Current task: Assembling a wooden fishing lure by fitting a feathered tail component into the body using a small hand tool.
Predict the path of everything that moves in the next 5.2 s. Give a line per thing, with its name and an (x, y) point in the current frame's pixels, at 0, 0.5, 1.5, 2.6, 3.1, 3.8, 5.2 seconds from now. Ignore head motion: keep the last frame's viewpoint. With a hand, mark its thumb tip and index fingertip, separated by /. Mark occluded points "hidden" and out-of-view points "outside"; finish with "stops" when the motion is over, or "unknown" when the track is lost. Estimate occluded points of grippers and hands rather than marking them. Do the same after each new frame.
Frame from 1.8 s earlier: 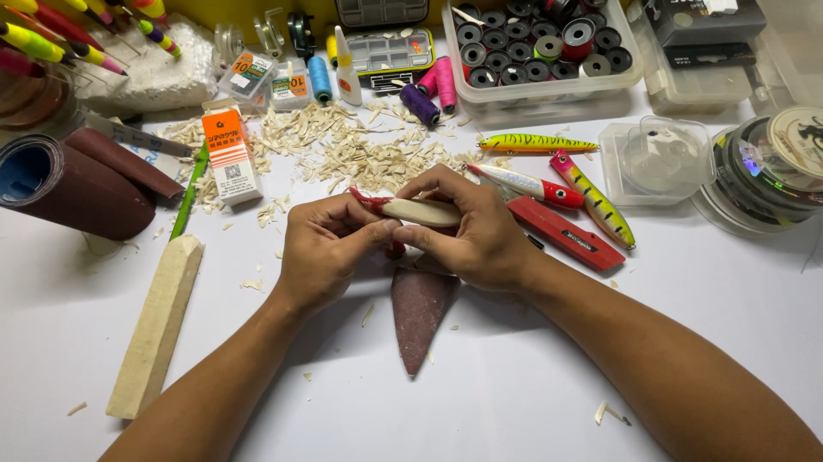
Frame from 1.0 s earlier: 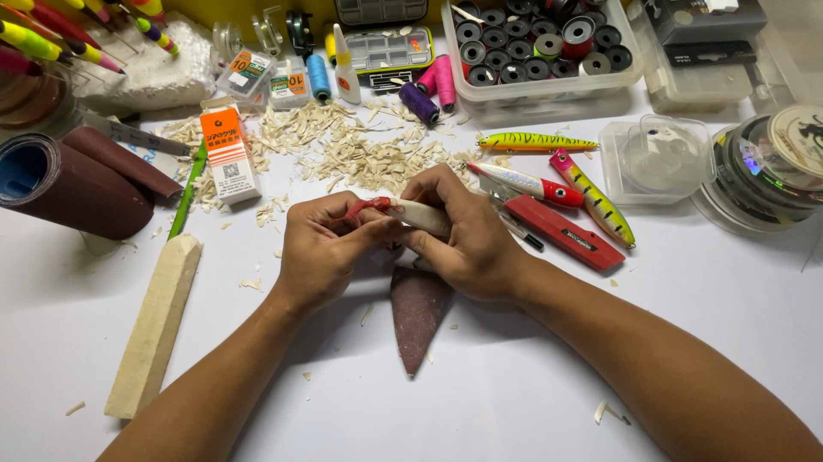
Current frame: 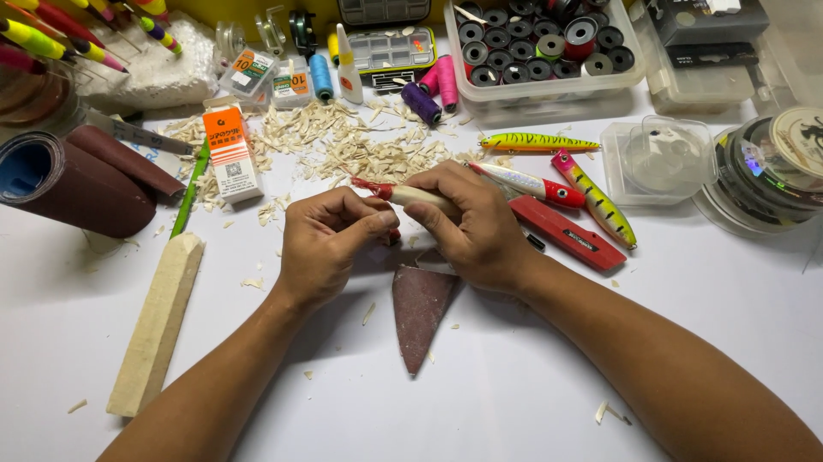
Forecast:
red thread spool: (392, 237) (392, 237) (392, 237) (392, 237) (392, 237) (392, 237) (369, 236)
left hand: (394, 215)/(384, 222) (396, 219)/(386, 227) (385, 198)/(392, 205) (384, 200)/(395, 184) (382, 189)/(397, 203) (382, 187)/(391, 206) (377, 187)/(388, 213)
right hand: (408, 200)/(399, 186) (404, 217)/(401, 188) (409, 208)/(412, 175) (419, 195)/(407, 212) (417, 190)/(396, 178) (409, 203)/(395, 184) (437, 191)/(400, 216)

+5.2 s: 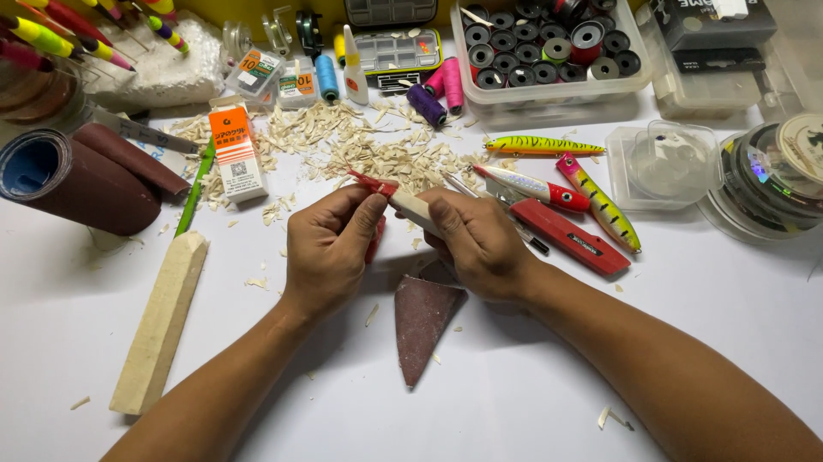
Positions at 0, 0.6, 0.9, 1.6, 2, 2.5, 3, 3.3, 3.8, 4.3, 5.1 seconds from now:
red thread spool: (375, 237) (375, 244) (374, 247) (373, 253) (374, 250) (374, 251) (372, 254) (370, 253) (366, 260) stops
left hand: (382, 188)/(392, 214) (384, 190)/(392, 222) (387, 192)/(393, 228) (386, 199)/(395, 184) (384, 200)/(391, 190) (383, 193)/(393, 198) (384, 199)/(396, 207) (380, 194)/(390, 192) (381, 192)/(391, 185) (375, 185)/(386, 195) (377, 195)/(383, 200)
right hand: (441, 193)/(403, 217) (416, 215)/(401, 225) (408, 212)/(417, 192) (433, 190)/(406, 221) (402, 223)/(404, 190) (430, 194)/(408, 221) (412, 222)/(400, 192) (417, 201)/(409, 188) (423, 201)/(400, 198) (408, 211)/(403, 181) (423, 201)/(397, 229)

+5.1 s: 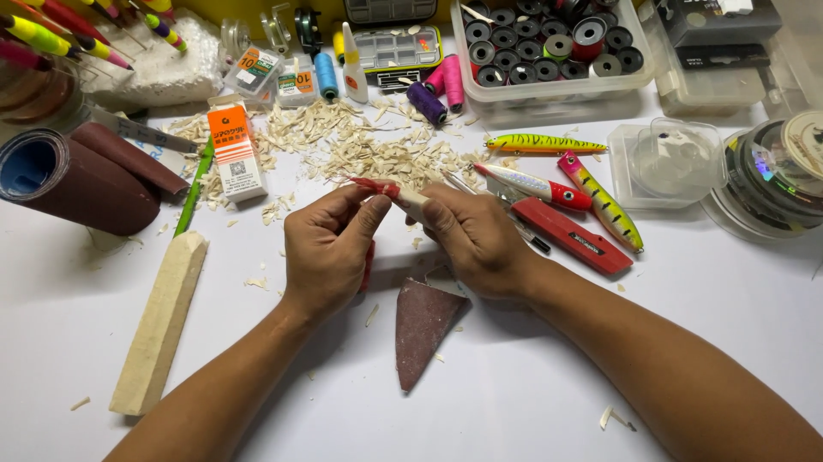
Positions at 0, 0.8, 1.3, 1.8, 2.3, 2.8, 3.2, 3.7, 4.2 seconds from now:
left hand: (378, 194)/(384, 199) (381, 197)/(386, 193) (382, 192)/(386, 182) (388, 191)/(392, 182) (372, 191)/(375, 185) (376, 191)/(379, 183) stops
right hand: (425, 201)/(398, 228) (421, 195)/(399, 200) (409, 225)/(409, 193) (433, 198)/(404, 208) (411, 217)/(416, 183) (427, 199)/(403, 207) (403, 223)/(400, 184) (422, 193)/(395, 181) (413, 212)/(407, 193)

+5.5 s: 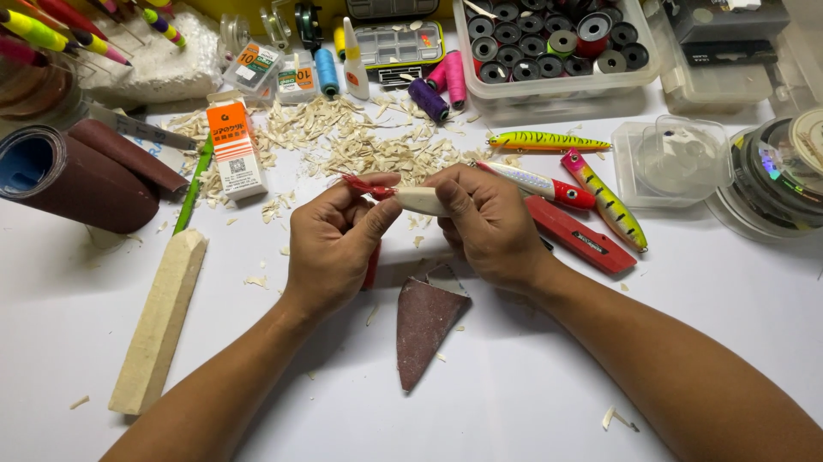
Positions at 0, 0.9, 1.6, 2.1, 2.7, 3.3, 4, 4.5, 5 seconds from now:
wooden lure body with red tail: (417, 199) (415, 194) (417, 186) (424, 185) (427, 184) (433, 197) (437, 190) (436, 190) (445, 179)
left hand: (400, 203)/(394, 181) (393, 200)/(383, 205) (369, 185)/(380, 184) (364, 189)/(372, 186) (367, 192)/(376, 189) (356, 186)/(365, 184) (366, 192)/(374, 193) (391, 206)/(396, 212) (376, 205)/(389, 207)
right hand: (442, 176)/(416, 197) (412, 208)/(421, 173) (433, 182)/(423, 184) (450, 171)/(418, 197) (440, 181)/(430, 223) (440, 158)/(429, 234) (447, 175)/(440, 230) (449, 157)/(423, 172) (434, 183)/(431, 156)

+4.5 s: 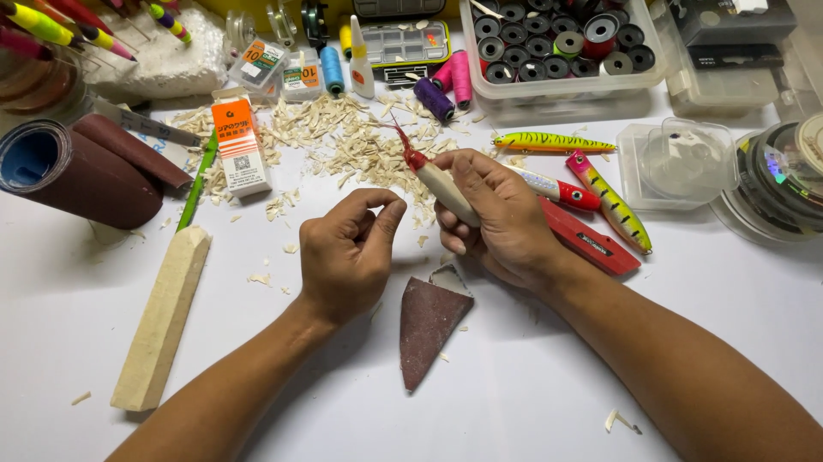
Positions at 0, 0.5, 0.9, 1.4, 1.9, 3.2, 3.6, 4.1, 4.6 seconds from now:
wooden lure body with red tail: (442, 187) (452, 177) (452, 175) (461, 167) (454, 185) (426, 205) (431, 207) (428, 204) (418, 193)
left hand: (397, 203)/(402, 209) (383, 202)/(396, 204) (403, 218)/(413, 219) (394, 206)/(403, 211) (383, 194)/(391, 200) (398, 197)/(407, 200) (397, 201)/(397, 184) stops
right hand: (457, 155)/(430, 169) (441, 181)/(438, 153) (444, 176)/(438, 162) (453, 167)/(447, 150) (431, 197)/(444, 174) (442, 185)/(406, 193) (452, 170)/(422, 195) (406, 230)/(415, 199) (430, 190)/(412, 184)

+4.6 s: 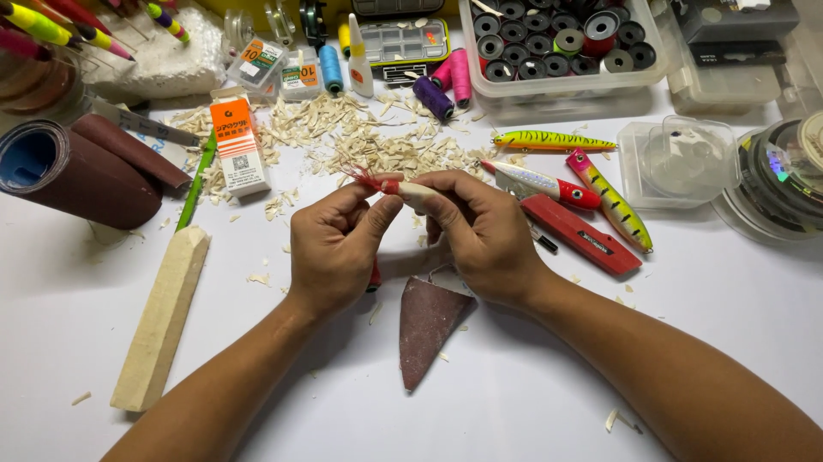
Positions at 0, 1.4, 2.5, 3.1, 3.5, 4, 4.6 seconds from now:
wooden lure body with red tail: (415, 194) (409, 193) (399, 176) (403, 201) (405, 186) (410, 198) (410, 196)
red thread spool: (374, 276) (384, 263) (423, 259) (404, 271) stops
left hand: (394, 198)/(396, 184) (378, 189)/(393, 172) (359, 180)/(370, 162) (368, 186)/(380, 174) (374, 180)/(389, 160) (377, 188)/(395, 164) (375, 186)/(396, 187)
right hand: (427, 191)/(410, 185) (412, 222)/(452, 221) (416, 223)/(407, 217) (405, 222)/(403, 193) (425, 196)/(411, 174) (441, 190)/(406, 201) (424, 199)/(404, 201)

